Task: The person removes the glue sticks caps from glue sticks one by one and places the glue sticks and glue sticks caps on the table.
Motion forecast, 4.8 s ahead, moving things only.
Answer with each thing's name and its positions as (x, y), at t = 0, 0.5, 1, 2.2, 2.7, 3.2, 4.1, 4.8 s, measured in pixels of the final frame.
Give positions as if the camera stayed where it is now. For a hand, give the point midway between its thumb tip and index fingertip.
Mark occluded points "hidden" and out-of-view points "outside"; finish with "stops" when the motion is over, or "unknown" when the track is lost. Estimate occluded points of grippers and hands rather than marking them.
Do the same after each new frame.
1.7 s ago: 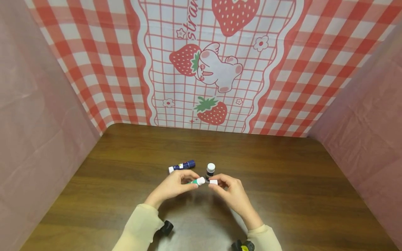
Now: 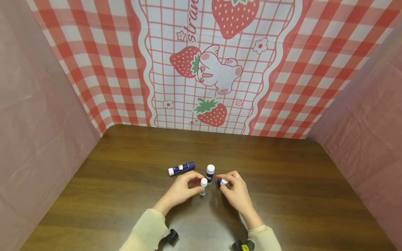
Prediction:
small white cap: (224, 182) (222, 189) (222, 191) (222, 192) stops
left hand: (208, 184) (211, 183) (212, 183) (215, 184) (214, 184) (213, 184) (196, 174) (187, 168)
right hand: (223, 181) (225, 190) (226, 191) (225, 192) (224, 192) (225, 191) (228, 185) (224, 185)

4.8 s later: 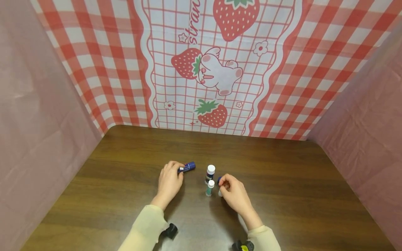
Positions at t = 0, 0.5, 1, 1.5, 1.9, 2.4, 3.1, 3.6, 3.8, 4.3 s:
large blue glue stick: (182, 169) (181, 169) (181, 169) (181, 169) (187, 165) (196, 168) (199, 170) (198, 172) stops
dark blue cap: (192, 166) (191, 166) (192, 166) (193, 166) (201, 163) (210, 169) (214, 171) (214, 172) (213, 174) (215, 176)
left hand: (188, 169) (187, 168) (186, 168) (185, 167) (190, 163) (199, 166) (205, 170) (206, 172) (205, 173) (206, 175)
right hand: (225, 185) (222, 182) (213, 178) (210, 177) (213, 174) (215, 170) (215, 170) (215, 172) (214, 174) (216, 176)

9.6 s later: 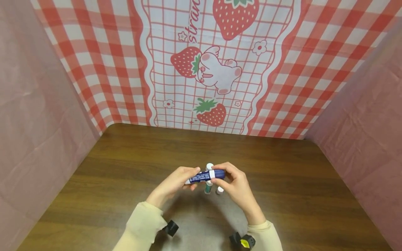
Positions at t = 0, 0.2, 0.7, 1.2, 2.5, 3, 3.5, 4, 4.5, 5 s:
large blue glue stick: (199, 178) (199, 179) (201, 178) (201, 178) (205, 183) (204, 188) (207, 193) (208, 196) stops
dark blue cap: (219, 174) (219, 176) (222, 175) (219, 176) (224, 181) (223, 190) (224, 194) (223, 199) (222, 202) (221, 203)
left hand: (205, 174) (206, 176) (211, 178) (209, 177) (209, 184) (209, 190) (212, 194) (213, 196) stops
right hand: (216, 173) (216, 175) (217, 176) (217, 175) (224, 180) (222, 190) (224, 196) (225, 201) stops

